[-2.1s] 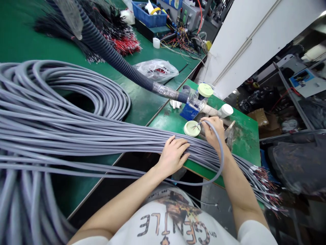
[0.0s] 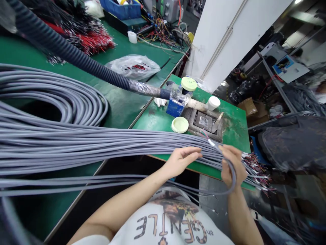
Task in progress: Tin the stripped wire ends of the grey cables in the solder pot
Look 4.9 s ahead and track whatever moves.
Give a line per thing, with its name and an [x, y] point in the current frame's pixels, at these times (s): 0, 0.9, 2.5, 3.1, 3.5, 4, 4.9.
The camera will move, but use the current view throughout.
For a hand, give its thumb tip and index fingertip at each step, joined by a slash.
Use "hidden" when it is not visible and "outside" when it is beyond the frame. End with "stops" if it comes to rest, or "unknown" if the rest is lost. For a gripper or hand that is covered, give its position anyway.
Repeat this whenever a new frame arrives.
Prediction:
grey cable with stripped wire ends: [234, 177] [224, 200] [217, 180] [227, 180] [231, 197] [227, 165] [224, 160]
left hand: [199, 154]/[202, 151] [222, 182]/[215, 178] [213, 180]/[206, 175] [218, 188]/[213, 181] [198, 167]/[198, 160] [198, 163]/[201, 162] [198, 161]/[201, 161]
right hand: [223, 160]/[223, 153] [214, 192]/[211, 196] [225, 193]/[217, 183] [235, 184]/[228, 177] [231, 153]/[230, 154] [215, 127]/[213, 129] [211, 123]/[210, 124]

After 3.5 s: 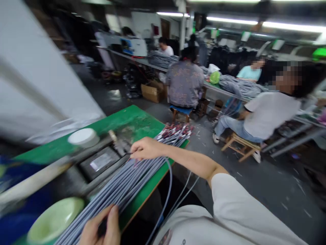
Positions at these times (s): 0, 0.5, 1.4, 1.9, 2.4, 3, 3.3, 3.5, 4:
grey cable with stripped wire ends: [170, 174] [157, 155] [152, 155] [146, 164] [161, 169] [166, 171] [168, 173] [169, 172] [170, 172]
left hand: [123, 208]/[116, 205] [122, 202]/[124, 197] [120, 203]/[122, 197] [122, 203]/[122, 199] stops
right hand: [133, 157]/[135, 157] [112, 150]/[114, 152] [105, 152]/[107, 153] [121, 157]/[126, 154] [147, 159]/[150, 156] [156, 162]/[157, 156] [159, 162]/[160, 156] [160, 161]/[162, 155] [162, 161]/[164, 154]

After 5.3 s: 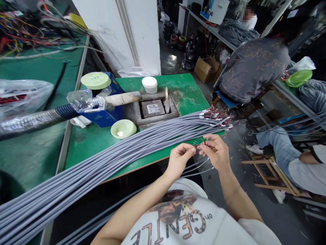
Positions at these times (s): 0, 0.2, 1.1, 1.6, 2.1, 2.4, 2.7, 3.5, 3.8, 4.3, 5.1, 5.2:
grey cable with stripped wire ends: [207, 159] [207, 159] [196, 161] [196, 151] [191, 158] [178, 155] [166, 149] [168, 140] [166, 135] [184, 121] [182, 122] [182, 124]
left hand: [197, 151]/[195, 152] [195, 152]/[196, 155] [193, 149]/[191, 148] [189, 149]/[188, 147] [184, 146]/[183, 147] [165, 141]/[166, 142] [145, 140]/[148, 140] [147, 145]/[150, 143] stops
right hand: [202, 146]/[204, 139] [202, 146]/[204, 138] [193, 155]/[194, 145] [193, 148]/[189, 145] [187, 145]/[186, 147] [167, 137]/[167, 141] [139, 126]/[146, 131] [122, 123]/[127, 125] [124, 117]/[129, 120] [158, 102]/[162, 105] stops

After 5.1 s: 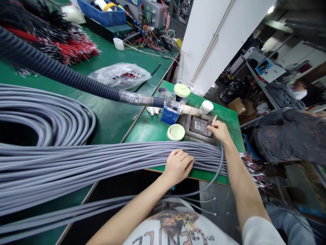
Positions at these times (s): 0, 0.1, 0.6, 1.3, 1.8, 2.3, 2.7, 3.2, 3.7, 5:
grey cable with stripped wire ends: [222, 157] [225, 159] [258, 211] hidden hidden hidden hidden hidden hidden hidden
grey cable with stripped wire ends: hidden hidden hidden hidden [249, 199] [231, 201] [227, 196] [230, 197] [234, 205] [246, 231]
left hand: [192, 161]/[194, 161] [192, 161]/[194, 161] [193, 165]/[195, 164] [216, 179]/[218, 175] [217, 190]/[219, 180] [232, 193]/[228, 196] [224, 176]/[221, 176] [226, 184]/[225, 183] [230, 181]/[229, 179] [241, 191]/[237, 191]
right hand: [208, 126]/[212, 131] [212, 130]/[216, 135] [254, 188]/[252, 193] [240, 187]/[227, 177] [251, 208]/[239, 197] [228, 202]/[224, 208] [227, 198]/[219, 197] [229, 196]/[221, 199] [231, 201]/[223, 204] [237, 203]/[228, 204]

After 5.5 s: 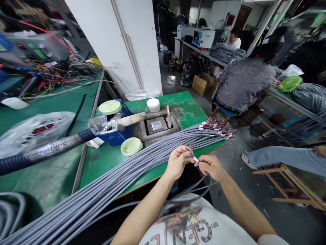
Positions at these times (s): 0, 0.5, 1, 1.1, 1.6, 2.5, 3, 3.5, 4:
grey cable with stripped wire ends: [209, 178] [199, 178] [178, 172] [175, 165] [178, 157] [190, 143] [189, 143] [176, 155] [179, 158]
left hand: [191, 153]/[190, 154] [190, 155]/[189, 157] [163, 155]/[165, 156] [158, 159]/[160, 159] [154, 166]/[158, 160] stops
right hand: [198, 164]/[195, 165] [192, 157]/[189, 153] [159, 146]/[160, 150] [147, 140]/[150, 144] [128, 141]/[133, 142] [158, 118]/[161, 120] [158, 119]/[161, 120] [131, 134]/[138, 136] [131, 140]/[135, 141]

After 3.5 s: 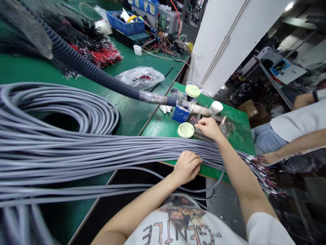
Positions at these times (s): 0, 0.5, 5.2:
grey cable with stripped wire ends: [223, 172] [219, 174] [228, 188]
right hand: [196, 124]/[198, 128] [189, 127]/[189, 129] [226, 196]/[225, 189]

